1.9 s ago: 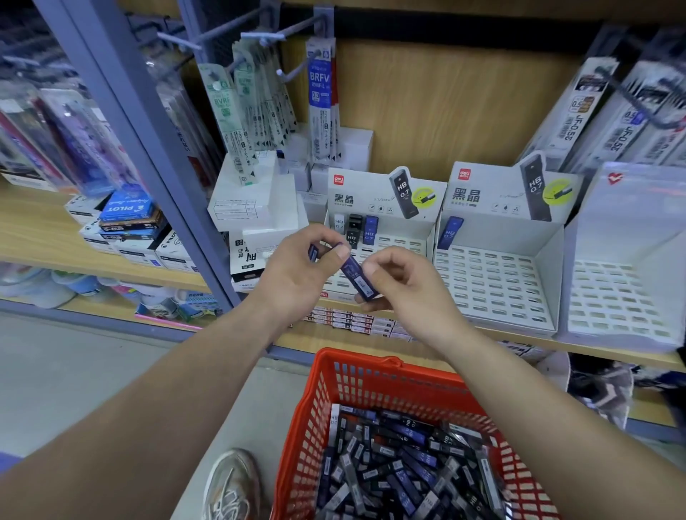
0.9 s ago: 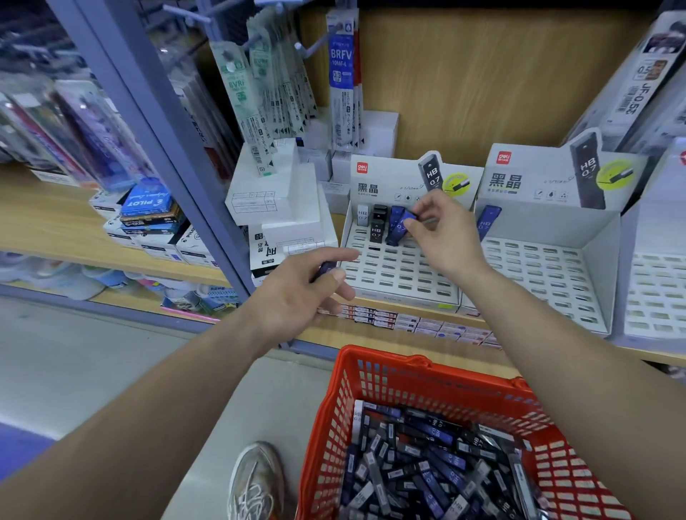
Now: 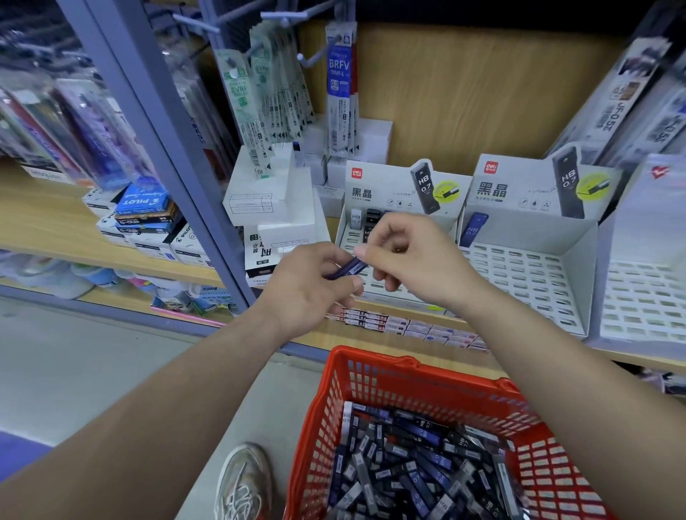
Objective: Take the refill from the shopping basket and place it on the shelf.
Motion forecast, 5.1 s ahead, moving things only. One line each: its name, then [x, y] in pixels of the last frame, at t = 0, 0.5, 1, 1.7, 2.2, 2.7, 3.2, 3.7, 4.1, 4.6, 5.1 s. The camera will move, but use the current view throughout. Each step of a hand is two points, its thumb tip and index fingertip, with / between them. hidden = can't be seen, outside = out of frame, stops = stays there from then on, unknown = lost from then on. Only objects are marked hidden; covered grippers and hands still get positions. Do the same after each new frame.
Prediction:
short blue lead refill case: [349, 268] [368, 259] [386, 270] [386, 235] [386, 243] [386, 243] hidden hidden hidden hidden hidden
bunch of lead refill cases: hidden hidden hidden hidden hidden hidden hidden hidden hidden [394, 452] [409, 443]
left hand: [356, 279]/[355, 272] [372, 266]/[366, 251] [388, 274]/[387, 266] [369, 308]/[360, 272] [390, 334]/[380, 304] [409, 495]/[392, 447] [434, 508]/[425, 447] [434, 500]/[420, 459] [439, 501]/[423, 458] [402, 463]/[385, 445] [418, 458]/[413, 451]
right hand: [354, 244]/[369, 254] [388, 266]/[392, 254] [382, 255]/[380, 246] [391, 237]/[387, 232] [427, 294]/[431, 274] [479, 487]/[487, 453] [454, 485]/[488, 444] [448, 474]/[471, 444] [451, 473]/[463, 446] [446, 475]/[450, 454] [432, 456]/[437, 446]

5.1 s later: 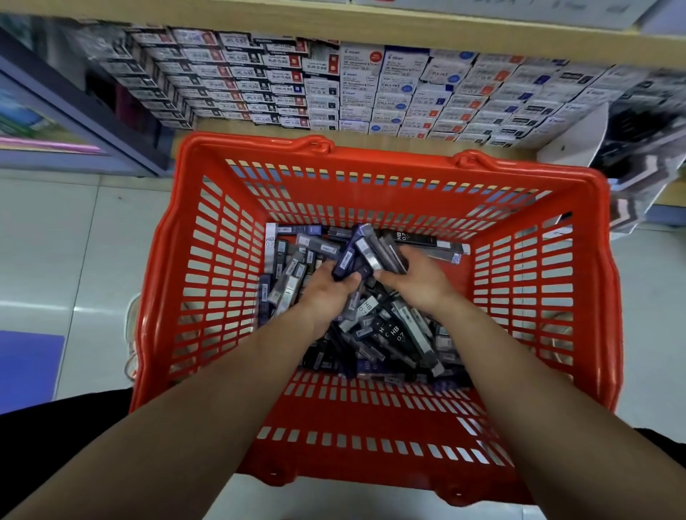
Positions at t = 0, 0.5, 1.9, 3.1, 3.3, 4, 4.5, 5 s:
long clear lead refill tube: hidden hidden [391, 265] [419, 248] [408, 250] [400, 241] [392, 249] [388, 249]
bunch of lead refill cases: [347, 261] [352, 260] [336, 286] [320, 287] [322, 284] [343, 289] [336, 285] [347, 293]
left hand: [357, 274]/[354, 268] [371, 266]/[361, 265] [356, 287]/[327, 256] [341, 276]/[309, 258] [344, 272]/[319, 260] [365, 281]/[334, 253] [364, 270]/[353, 260] [370, 298]/[363, 279]
right hand: [372, 270]/[380, 260] [372, 279]/[376, 270] [390, 240]/[384, 250] [397, 263]/[400, 257] [387, 268]/[388, 263] [378, 257]/[382, 249] [371, 273]/[373, 269] [361, 274]/[366, 261]

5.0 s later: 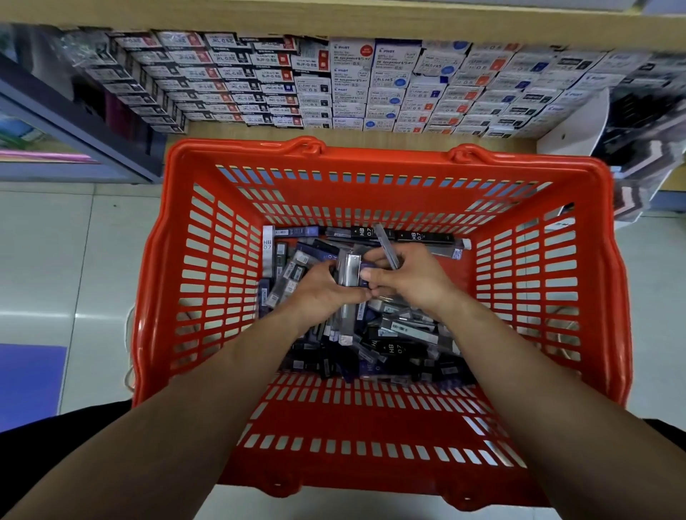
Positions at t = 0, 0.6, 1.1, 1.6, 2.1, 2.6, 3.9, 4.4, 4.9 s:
long clear lead refill tube: [387, 248] [388, 250] [475, 213] hidden hidden outside outside stops
bunch of lead refill cases: [347, 294] [331, 281] [283, 226] hidden outside outside outside hidden outside
long blue lead refill case: hidden [348, 276] [341, 202] hidden outside outside hidden hidden hidden
left hand: [370, 298]/[363, 279] [360, 275]/[314, 232] [387, 218]/[273, 52] unknown
right hand: [361, 274]/[365, 260] [390, 262]/[386, 271] [538, 255]/[524, 225] unknown

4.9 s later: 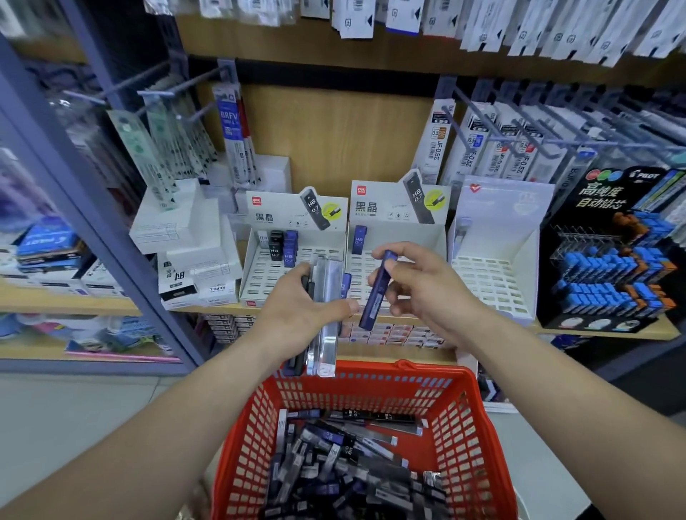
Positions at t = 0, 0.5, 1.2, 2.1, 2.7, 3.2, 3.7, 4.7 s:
bunch of lead refill cases: [323, 317] [310, 313] [300, 301] [324, 314] [240, 306] [232, 305] [243, 307] [293, 318]
long blue lead refill case: [377, 291] [373, 264] [361, 240] stops
short blue lead refill case: [345, 286] [332, 283] [320, 272] [357, 292] [299, 255] [288, 258] stops
left hand: [358, 300]/[316, 261] [344, 294]/[300, 257] [322, 295]/[300, 274] [355, 303]/[343, 296] [266, 298]/[255, 309] [254, 291]/[255, 282] [274, 290]/[265, 282] [342, 303]/[326, 285]
right hand: [384, 261]/[372, 257] [386, 256]/[389, 241] [370, 236]/[371, 232] [364, 272]/[364, 276] [308, 248]/[307, 244] [292, 255]/[288, 251] [276, 235]/[274, 246] [343, 313]/[351, 288]

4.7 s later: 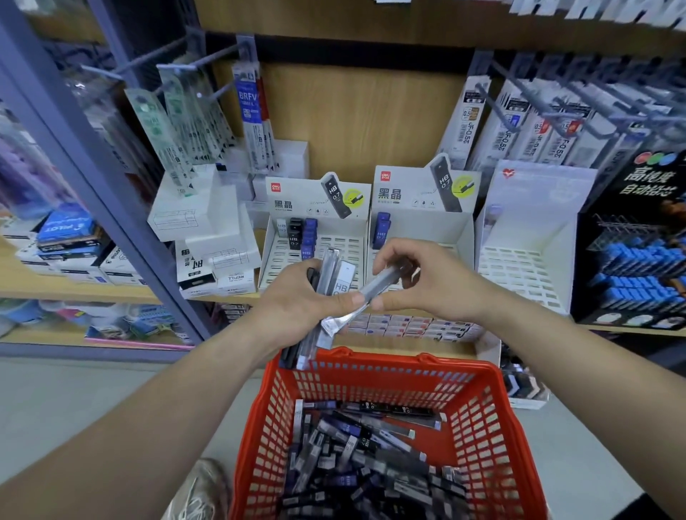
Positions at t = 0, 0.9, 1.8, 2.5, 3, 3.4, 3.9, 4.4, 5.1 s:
bunch of lead refill cases: [316, 309] [317, 308] [400, 314] [395, 308] [385, 308] [394, 317] [338, 306] [319, 295] [321, 294]
long clear lead refill tube: [362, 297] [415, 283] [517, 229] [505, 229] stops
pale grey lead refill case: [343, 279] [334, 302] [415, 311] [410, 303] [401, 305] [414, 320] [423, 247] [402, 231] [394, 229]
left hand: [369, 294]/[350, 275] [355, 287]/[341, 285] [442, 297]/[427, 291] [435, 291]/[419, 285] [430, 291]/[406, 278] [441, 305]/[428, 294] [373, 288]/[361, 279] [353, 272]/[336, 276] [356, 274]/[336, 273]
right hand: [370, 305]/[377, 279] [413, 295]/[407, 236] [535, 210]/[548, 207] [519, 211]/[518, 212] [511, 217]/[514, 203] [423, 279]/[426, 281] [446, 224]/[453, 221] [413, 222]/[415, 222] [402, 218]/[396, 219]

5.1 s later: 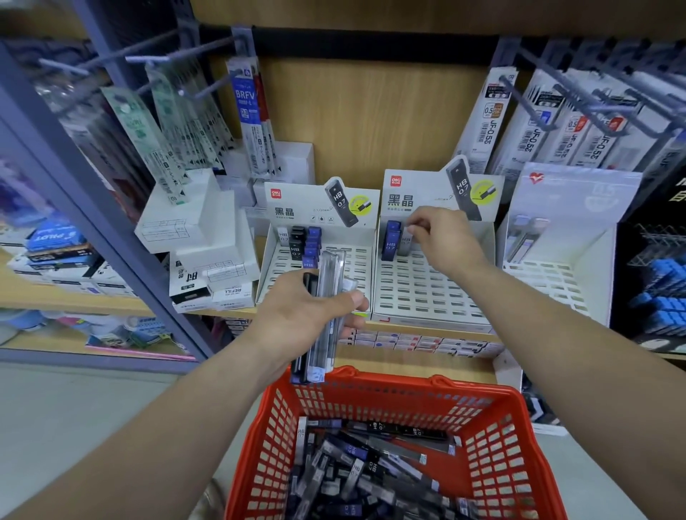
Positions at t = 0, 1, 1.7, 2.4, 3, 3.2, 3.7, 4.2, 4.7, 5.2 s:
bunch of lead refill cases: [323, 315] [356, 341] [360, 338] [332, 319] [345, 328] [359, 345] [332, 328] [357, 329] [378, 342] [390, 341]
pale grey lead refill case: hidden [413, 307] [426, 298] [416, 247] [412, 248] stops
long clear lead refill tube: hidden hidden hidden hidden hidden [378, 319] [403, 308] [426, 327] [515, 289] [555, 250]
left hand: [361, 295]/[340, 290] [394, 327]/[387, 323] [394, 328]/[385, 319] [364, 303]/[357, 297] [383, 310]/[374, 310] [407, 324]/[399, 319] [376, 307]/[369, 299] [404, 307]/[392, 289] [424, 324]/[414, 310] [439, 319]/[420, 311]
right hand: [414, 227]/[408, 229] [441, 280]/[427, 283] [443, 275]/[447, 261] [427, 236]/[425, 233] [383, 244]/[379, 254] [390, 281]/[381, 275] [427, 301]/[436, 300] [432, 351]/[411, 285] [521, 268]/[532, 244] [576, 234]/[586, 230]

